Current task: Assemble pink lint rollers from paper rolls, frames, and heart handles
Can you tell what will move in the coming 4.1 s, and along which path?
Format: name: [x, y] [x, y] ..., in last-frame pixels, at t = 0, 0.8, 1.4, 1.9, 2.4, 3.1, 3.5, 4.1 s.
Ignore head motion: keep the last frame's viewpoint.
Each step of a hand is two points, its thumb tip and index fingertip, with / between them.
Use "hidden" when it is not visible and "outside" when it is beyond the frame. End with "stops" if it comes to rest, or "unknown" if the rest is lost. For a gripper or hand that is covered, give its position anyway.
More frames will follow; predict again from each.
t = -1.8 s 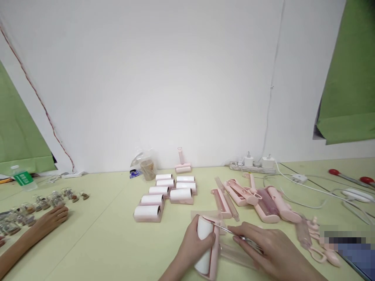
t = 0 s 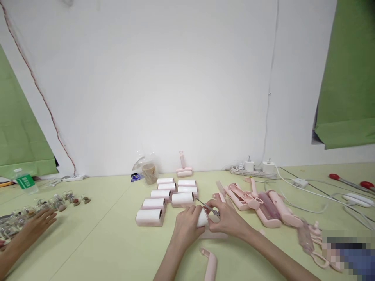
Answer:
white paper roll: [202, 218] [210, 199] [195, 183] [214, 216] [194, 220] [179, 208] stops
pink roller frame: [211, 265] [211, 265] [211, 265] [211, 265] [211, 265] hidden hidden [263, 223]
clear pink roller cover: [213, 233] [213, 233] [213, 233] [213, 233] [197, 229] [179, 215] stops
thin metal screwdriver: [210, 208] [222, 180] [228, 184] [239, 178] [231, 195] hidden hidden [312, 233]
left hand: [200, 225]/[203, 214] [216, 203]/[211, 193] [203, 185]/[194, 175] [221, 229]/[219, 207] [198, 228]/[201, 211] unknown
right hand: [213, 222]/[207, 215] [221, 183]/[215, 181] [222, 184]/[214, 187] [233, 176]/[226, 178] [226, 199]/[229, 212] unknown

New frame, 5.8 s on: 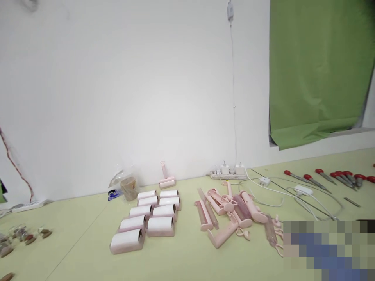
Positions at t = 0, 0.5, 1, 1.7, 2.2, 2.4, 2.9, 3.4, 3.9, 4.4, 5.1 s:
pink heart loop: [243, 233] [243, 233] [258, 232] hidden hidden hidden [257, 230] stops
thin metal screwdriver: hidden hidden hidden hidden hidden hidden hidden [239, 271] [231, 257] [220, 258] [217, 274]
white paper roll: [167, 183] [167, 183] [167, 183] [165, 183] [170, 180] [177, 186] [202, 256] outside [192, 276] [196, 278] outside
pink roller frame: [166, 180] [166, 180] [166, 180] [164, 179] [170, 177] [177, 181] [205, 247] outside outside outside outside
translucent pink handle: [165, 172] [165, 172] [165, 172] [163, 172] [168, 169] [176, 169] [203, 234] outside outside outside hidden
pink heart loop: [163, 163] [163, 163] [163, 163] [160, 163] [162, 161] [172, 158] [199, 221] hidden hidden hidden outside
clear pink roller cover: hidden hidden hidden [164, 186] [168, 183] [175, 189] [202, 270] [204, 258] stops

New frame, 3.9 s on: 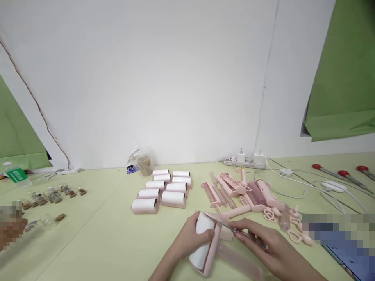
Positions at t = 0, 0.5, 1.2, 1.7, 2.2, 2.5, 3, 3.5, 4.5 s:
thin metal screwdriver: [240, 233] [230, 231] [224, 243] [207, 245] [241, 227] [235, 234] [234, 239] [237, 195] [217, 212]
white paper roll: [202, 240] [206, 242] [210, 250] [186, 242] [202, 208] [199, 215] [198, 217] [189, 206] [182, 206]
pink roller frame: [213, 248] [216, 253] [228, 265] [204, 252] stops
translucent pink handle: [237, 261] [236, 262] hidden hidden [225, 263] stops
left hand: [211, 233]/[211, 223] [217, 241]/[216, 225] [220, 242]/[209, 237] [193, 233]/[186, 236] [203, 213]/[201, 205] [199, 220]/[199, 211] [194, 221]/[196, 213] [195, 210]/[192, 201] [188, 195]/[185, 193]
right hand: [240, 236]/[227, 224] [245, 242]/[230, 232] [245, 267]/[225, 249] [219, 253]/[207, 245] [235, 226]/[224, 217] [231, 233]/[221, 223] [230, 238]/[220, 228] [235, 205]/[227, 201] [216, 220]/[214, 215]

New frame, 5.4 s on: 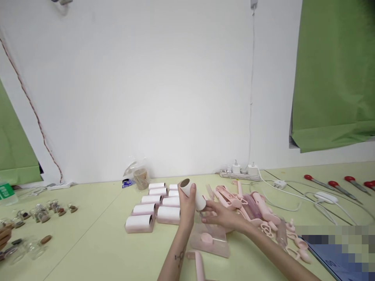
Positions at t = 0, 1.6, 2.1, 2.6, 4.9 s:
white paper roll: [193, 194] [173, 225] [168, 215] stops
pink roller frame: [199, 266] [199, 266] [205, 252] [198, 243] [211, 232]
translucent pink handle: hidden hidden [225, 261] hidden [192, 255]
clear pink roller cover: [210, 240] [175, 233] [168, 223] stops
left hand: [191, 184]/[187, 181] [172, 232]/[174, 220] [200, 235]/[201, 233] [199, 230]/[194, 233] [179, 265]/[183, 253]

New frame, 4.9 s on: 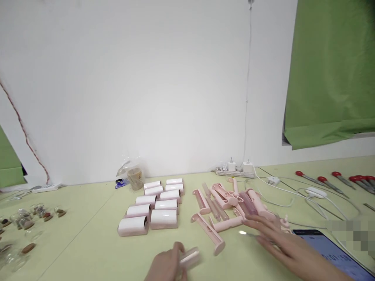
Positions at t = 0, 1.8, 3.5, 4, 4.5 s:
pink roller frame: [208, 233] [205, 209] [207, 213] [206, 215] [210, 213]
left hand: [176, 269]/[180, 256] [211, 220]/[199, 202] [203, 214]/[201, 208] [201, 221]/[194, 208] [197, 208]/[193, 201]
right hand: [265, 240]/[251, 227] outside/[374, 229] unknown

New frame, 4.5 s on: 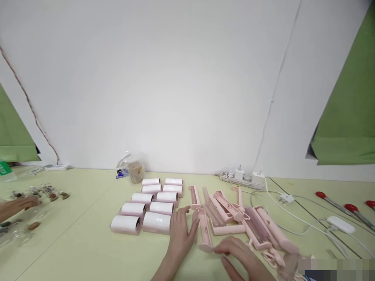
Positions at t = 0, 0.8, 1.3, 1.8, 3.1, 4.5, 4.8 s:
white paper roll: [157, 221] [164, 243] [190, 248] [201, 250] [193, 272] [186, 244] [182, 240]
pink roller frame: [204, 229] [194, 228] stops
clear pink roller cover: [156, 229] [162, 250] [188, 247] [173, 214] hidden hidden hidden
round pink end cap: hidden hidden hidden [191, 265] [180, 232] [171, 232] [171, 231]
round pink end cap: hidden hidden hidden hidden outside hidden [192, 248]
left hand: [191, 219]/[188, 209] [144, 228]/[145, 218] [189, 227]/[184, 224] [167, 215]/[162, 201] [176, 233]/[186, 228] [172, 230]/[180, 222] [170, 229]/[179, 222]

